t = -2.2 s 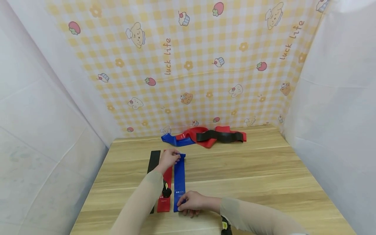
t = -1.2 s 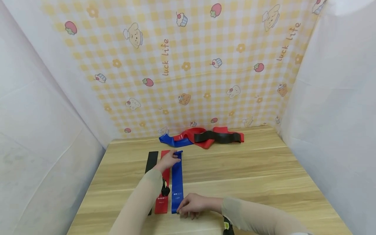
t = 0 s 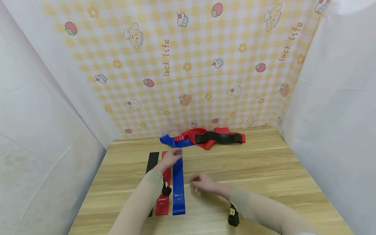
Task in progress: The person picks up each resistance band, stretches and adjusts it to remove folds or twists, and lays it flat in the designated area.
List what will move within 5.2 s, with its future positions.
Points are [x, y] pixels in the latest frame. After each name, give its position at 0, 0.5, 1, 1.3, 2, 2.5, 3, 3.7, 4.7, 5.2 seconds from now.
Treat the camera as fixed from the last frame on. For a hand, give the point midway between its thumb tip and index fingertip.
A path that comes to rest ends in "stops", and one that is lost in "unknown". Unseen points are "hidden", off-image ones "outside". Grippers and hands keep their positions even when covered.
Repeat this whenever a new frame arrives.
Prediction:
black resistance band: [219, 138] [219, 138] [219, 138] [219, 138] [219, 138] [222, 138] [223, 136] [223, 137] [203, 129] [203, 140]
left hand: [180, 153] [181, 153] [182, 154] [183, 154] [183, 155] [184, 154] [185, 154] [189, 153] [199, 141] [192, 139]
right hand: [187, 185] [192, 158] [193, 149] [192, 151] [193, 148] [199, 138] [216, 134] [219, 118] [204, 113] [209, 135]

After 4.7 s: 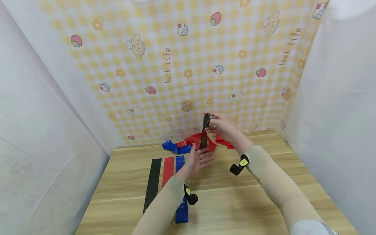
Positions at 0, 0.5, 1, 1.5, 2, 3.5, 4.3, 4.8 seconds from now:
black resistance band: [204, 134] [204, 145] [204, 164] [200, 172] [200, 174] [193, 174] stops
left hand: [200, 146] [193, 144] [187, 147] [182, 149] [183, 150] [178, 147] [175, 148] [172, 147]
right hand: [205, 118] [210, 140] [215, 178] [215, 195] [214, 197] [213, 203] [213, 204] [214, 201]

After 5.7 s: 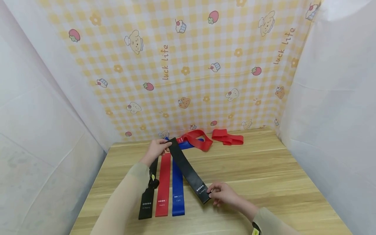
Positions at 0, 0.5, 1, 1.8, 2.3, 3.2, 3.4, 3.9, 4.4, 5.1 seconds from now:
black resistance band: [187, 170] [188, 171] [189, 171] [189, 173] [189, 174] [191, 177] [191, 177] [192, 178] stops
left hand: [168, 143] [170, 143] [173, 142] [178, 142] [180, 143] [184, 145] [184, 146] [185, 149] [185, 149] [185, 154]
right hand: [206, 197] [205, 199] [202, 201] [196, 205] [194, 209] stops

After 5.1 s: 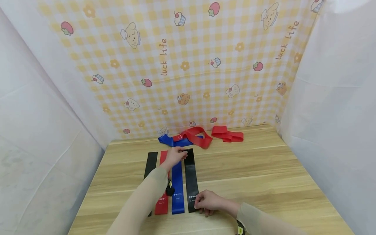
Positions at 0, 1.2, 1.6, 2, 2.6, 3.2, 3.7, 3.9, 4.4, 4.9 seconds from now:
left hand: [185, 152] [185, 152] [182, 152] [184, 153] [185, 153] [185, 153] [185, 151] [185, 147] [184, 126] [187, 122]
right hand: [193, 210] [195, 211] [194, 211] [196, 204] [212, 147] [208, 141] [205, 131] [201, 125] [192, 119] [186, 115]

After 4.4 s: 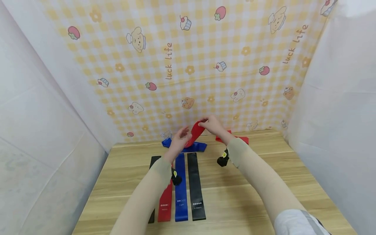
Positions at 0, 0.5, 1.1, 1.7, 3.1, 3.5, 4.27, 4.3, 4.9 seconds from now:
red resistance band: [195, 133] [192, 132] [192, 137] [200, 143] [203, 171] [203, 171] [205, 181] [205, 182] [208, 186]
left hand: [188, 130] [192, 126] [191, 136] [195, 154] [192, 194] [191, 188] [199, 207] [200, 208] [206, 212]
right hand: [196, 123] [191, 119] [194, 109] [205, 112] [213, 134] [213, 136] [210, 147] [210, 147] [208, 154]

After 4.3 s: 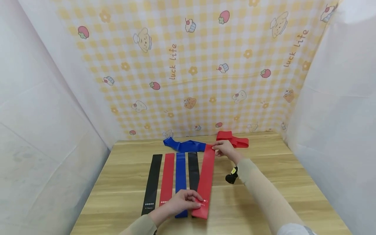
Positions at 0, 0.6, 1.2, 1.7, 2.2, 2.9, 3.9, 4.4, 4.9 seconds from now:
left hand: [200, 205] [206, 209] [209, 209] [214, 210] [214, 209] [215, 204] [214, 204] [215, 206] [215, 208]
right hand: [211, 147] [209, 153] [209, 153] [208, 154] [207, 154] [206, 153] stops

